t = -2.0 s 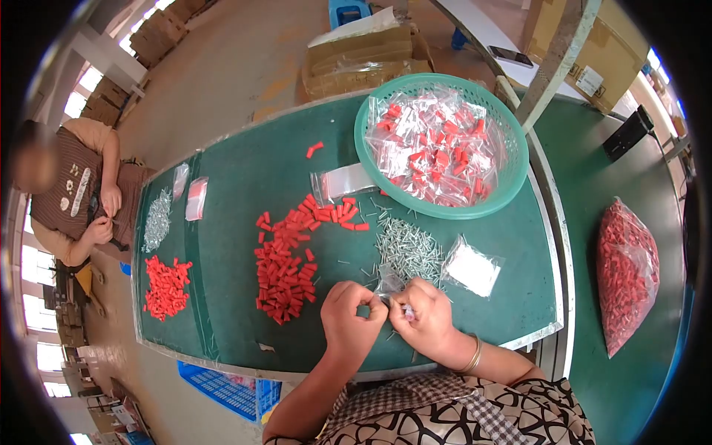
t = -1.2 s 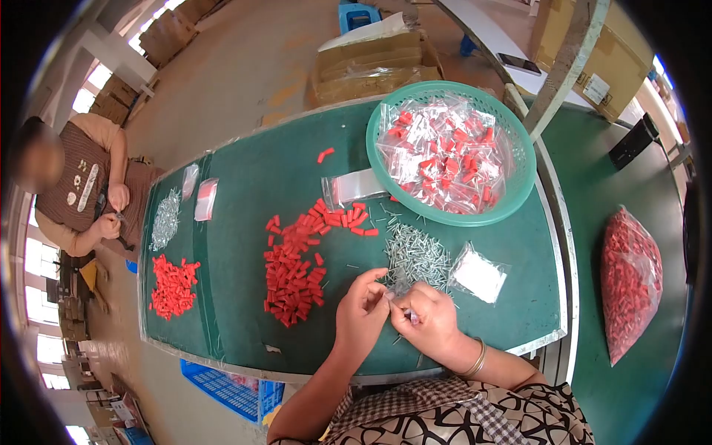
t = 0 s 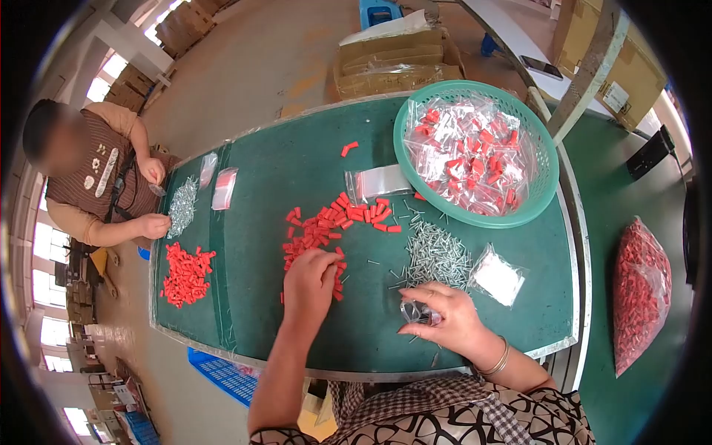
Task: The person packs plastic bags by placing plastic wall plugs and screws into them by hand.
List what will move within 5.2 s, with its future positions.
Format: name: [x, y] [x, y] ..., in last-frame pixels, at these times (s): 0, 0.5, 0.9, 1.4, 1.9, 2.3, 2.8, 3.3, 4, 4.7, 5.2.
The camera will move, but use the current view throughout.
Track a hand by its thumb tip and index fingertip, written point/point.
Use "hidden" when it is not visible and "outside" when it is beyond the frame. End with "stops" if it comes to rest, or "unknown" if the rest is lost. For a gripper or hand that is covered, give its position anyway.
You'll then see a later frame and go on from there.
small clear zip bag: [411, 310] [407, 311] [406, 310] [410, 311] [416, 316] [417, 317] [408, 314] [408, 309] [399, 310] [391, 316] [406, 332]
left hand: [335, 267]/[338, 255] [333, 265]/[337, 262] [334, 267]/[339, 258] [387, 314]/[395, 301] [404, 327]/[410, 311] [405, 327]/[411, 314] [401, 330]/[413, 314] [389, 318]/[403, 303] [386, 325]/[399, 305] [388, 341]/[403, 322] [391, 354]/[400, 347]
right hand: [402, 334]/[405, 294] [401, 335]/[401, 297] [400, 333]/[398, 294] [397, 331]/[397, 294] [398, 331]/[398, 295] [399, 336]/[400, 299] [399, 338]/[397, 296] [403, 324]/[397, 289] [401, 321]/[398, 296] [401, 332]/[400, 283] [398, 361]/[385, 311]

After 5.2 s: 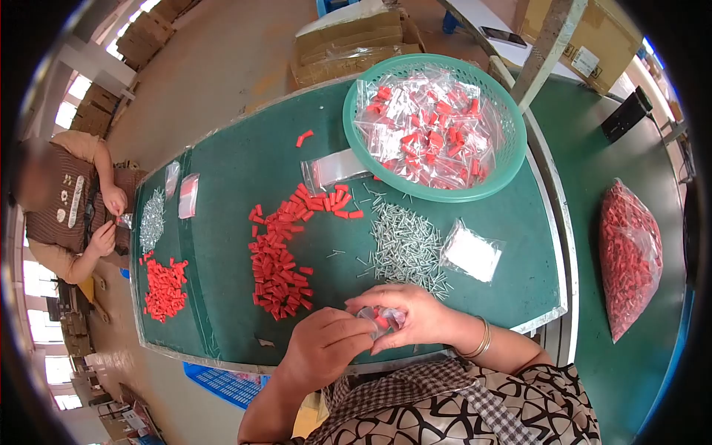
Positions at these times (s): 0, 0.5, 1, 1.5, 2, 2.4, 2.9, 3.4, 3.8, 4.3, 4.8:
small clear zip bag: [376, 322] [378, 320] [383, 320] [388, 321] [376, 308] [368, 315] [376, 313] [399, 289] [393, 288] [385, 291] [384, 296]
bundle of empty zip bags: [397, 318] [402, 318] [407, 303] [408, 284] [416, 279] [395, 318] [403, 311] [422, 284] [415, 289] [408, 291] [403, 293]
pair of red wall plugs: [382, 322] [381, 315] [381, 315] [381, 315] [375, 306] [371, 313] [380, 317] [395, 294] [391, 292] stops
small silver screw: [337, 251] [337, 251] [337, 251] [337, 251] [337, 251] [337, 251] [337, 251] [337, 251] [341, 251] [338, 252] [375, 283]
left hand: [363, 347]/[369, 339] [364, 340]/[370, 334] [331, 269]/[333, 259] [398, 362]/[391, 345] [387, 330]/[391, 315] [362, 319]/[348, 283] [360, 310]/[353, 284] [362, 319]/[364, 314] [329, 259]/[328, 253] [328, 254]/[329, 250] [368, 290]/[369, 283]
right hand: [372, 353]/[350, 302] [374, 341]/[361, 306] [379, 323]/[373, 298] [384, 288]/[379, 277] [386, 289]/[383, 272] [373, 337]/[359, 294] [375, 330]/[365, 293] [390, 307]/[389, 274] [385, 311]/[380, 272] [380, 312]/[374, 275] [378, 308]/[374, 273]

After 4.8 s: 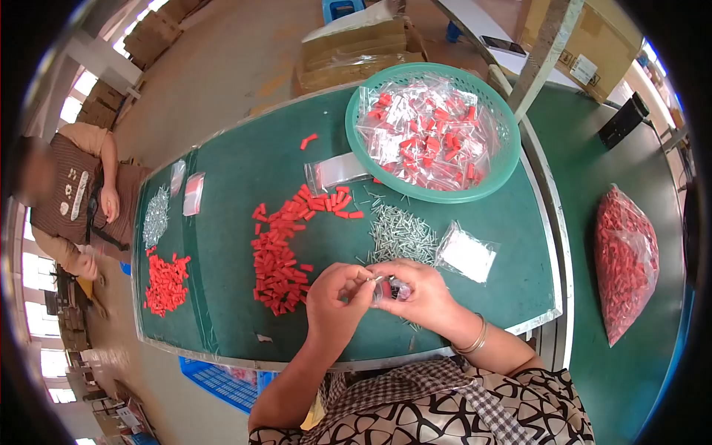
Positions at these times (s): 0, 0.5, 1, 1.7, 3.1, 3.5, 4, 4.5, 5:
small clear zip bag: [380, 290] [383, 288] [384, 288] [397, 273] [380, 278] [381, 289] [378, 284] [411, 146] hidden
bundle of empty zip bags: [399, 289] [400, 289] [405, 290] [420, 275] [412, 280] [409, 282] [411, 279] [431, 255] [419, 270]
pair of red wall plugs: [384, 290] [385, 288] [385, 290] [400, 274] [383, 284] [384, 294] [406, 240] [439, 144] hidden
left hand: [366, 285]/[367, 278] [371, 291]/[369, 281] [345, 280]/[343, 268] [374, 294]/[376, 286] [360, 286]/[356, 264] [371, 288]/[370, 279] [359, 290]/[355, 286] [369, 185]/[360, 156] [405, 283]/[400, 272]
right hand: [374, 303]/[372, 269] [376, 302]/[372, 270] [377, 305]/[374, 270] [392, 291]/[390, 254] [384, 289]/[383, 269] [385, 286]/[384, 281] [387, 279]/[387, 279] [418, 251]/[407, 251] [418, 255]/[394, 232]

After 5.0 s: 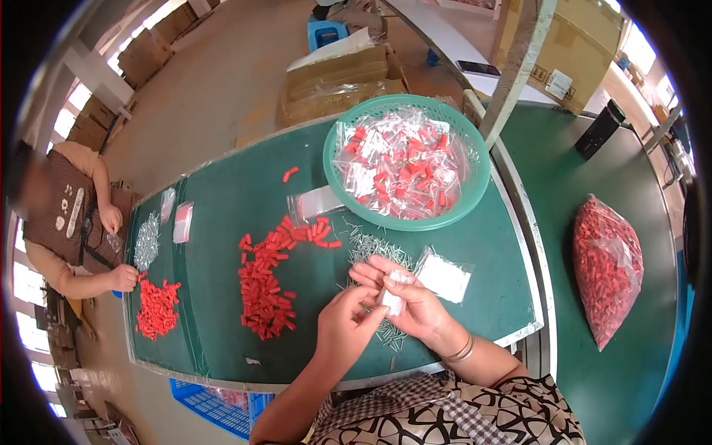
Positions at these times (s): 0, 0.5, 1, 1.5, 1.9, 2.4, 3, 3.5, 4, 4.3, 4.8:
small clear zip bag: hidden [372, 298] [345, 281] [348, 306] [355, 309] [351, 303] [347, 293] [356, 293] [360, 290] [357, 293] [360, 313]
bundle of empty zip bags: [393, 294] [384, 297] [394, 287] [380, 306] [381, 305] [383, 300] [386, 303] [385, 307] [387, 311] [387, 315] [381, 316]
left hand: [381, 306]/[376, 296] [358, 291]/[356, 289] [332, 289]/[334, 290] [354, 303]/[344, 284] [347, 309]/[350, 303] [341, 302]/[341, 300] [350, 307]/[343, 298] [352, 305]/[350, 301] [352, 301]/[350, 299] [350, 301]/[343, 279] [350, 312]/[334, 264]
right hand: [390, 280]/[369, 259] [381, 284]/[367, 262] [379, 292]/[373, 285] [358, 309]/[354, 307] [356, 305]/[359, 312] [360, 299]/[353, 305] [362, 305]/[364, 303] [365, 306]/[369, 307] [366, 305]/[376, 307] [368, 307]/[375, 308] [354, 334]/[349, 297]

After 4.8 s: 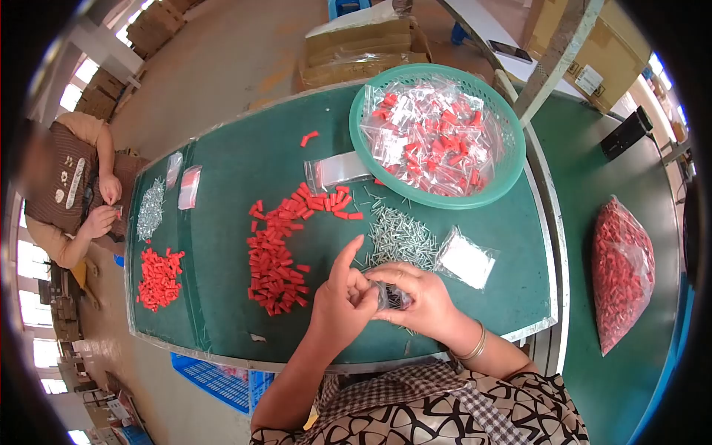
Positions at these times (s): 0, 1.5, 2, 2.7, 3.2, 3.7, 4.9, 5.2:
small clear zip bag: [382, 295] [389, 281] [384, 284] [384, 286] [379, 289] [381, 292] [397, 283] [403, 280]
bundle of empty zip bags: [404, 299] [412, 284] [409, 286] [406, 287] [401, 291] [402, 292] [421, 287] [428, 283]
red wall plug: [356, 216] [356, 216] [349, 239] [339, 272] [356, 295] hidden [400, 285] [406, 281]
left hand: [370, 292]/[357, 238] [337, 243]/[341, 234] [336, 287]/[341, 272] [335, 278]/[334, 265] [354, 301]/[349, 297] [359, 303]/[360, 289] [355, 280]/[353, 274] [350, 278]/[349, 274]
right hand: [373, 317]/[371, 276] [380, 306]/[383, 270] [376, 308]/[380, 272] [375, 309]/[378, 274] [372, 312]/[375, 277] [371, 313]/[372, 278] [387, 307]/[389, 271] [391, 305]/[396, 267]

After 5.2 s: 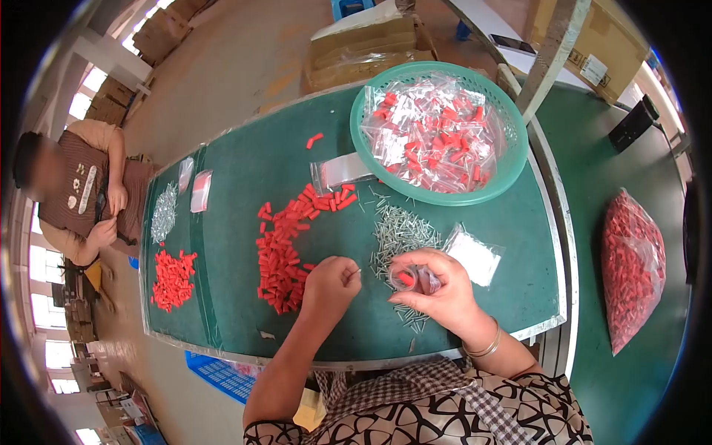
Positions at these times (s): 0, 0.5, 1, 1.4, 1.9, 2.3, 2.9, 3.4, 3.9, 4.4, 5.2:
small clear zip bag: [404, 277] [401, 277] [398, 278] [394, 278] [384, 288] [384, 286] [381, 272] hidden hidden hidden hidden
bundle of empty zip bags: [428, 280] [425, 279] [422, 279] [417, 281] [415, 281] [414, 283] [434, 266] [428, 269] [413, 280] stops
red wall plug: [405, 278] [403, 278] [399, 279] [394, 279] [380, 293] [378, 288] [376, 281] hidden hidden hidden hidden
left hand: [355, 276]/[354, 272] [368, 279]/[371, 271] [358, 279]/[355, 271] [379, 292]/[374, 276] [369, 288]/[367, 279] [374, 287]/[370, 281] [355, 274]/[353, 273] [383, 256]/[382, 242] [394, 273]/[391, 271] [352, 268]/[360, 272] [372, 281]/[367, 261]
right hand: [392, 302]/[396, 265] [391, 297]/[394, 261] [388, 299]/[391, 264] [383, 298]/[387, 262] [391, 284]/[391, 277] [388, 285]/[389, 282] [411, 260]/[400, 262] [431, 247]/[411, 224] [413, 264]/[395, 240] [409, 261]/[400, 244] [388, 276]/[384, 263]

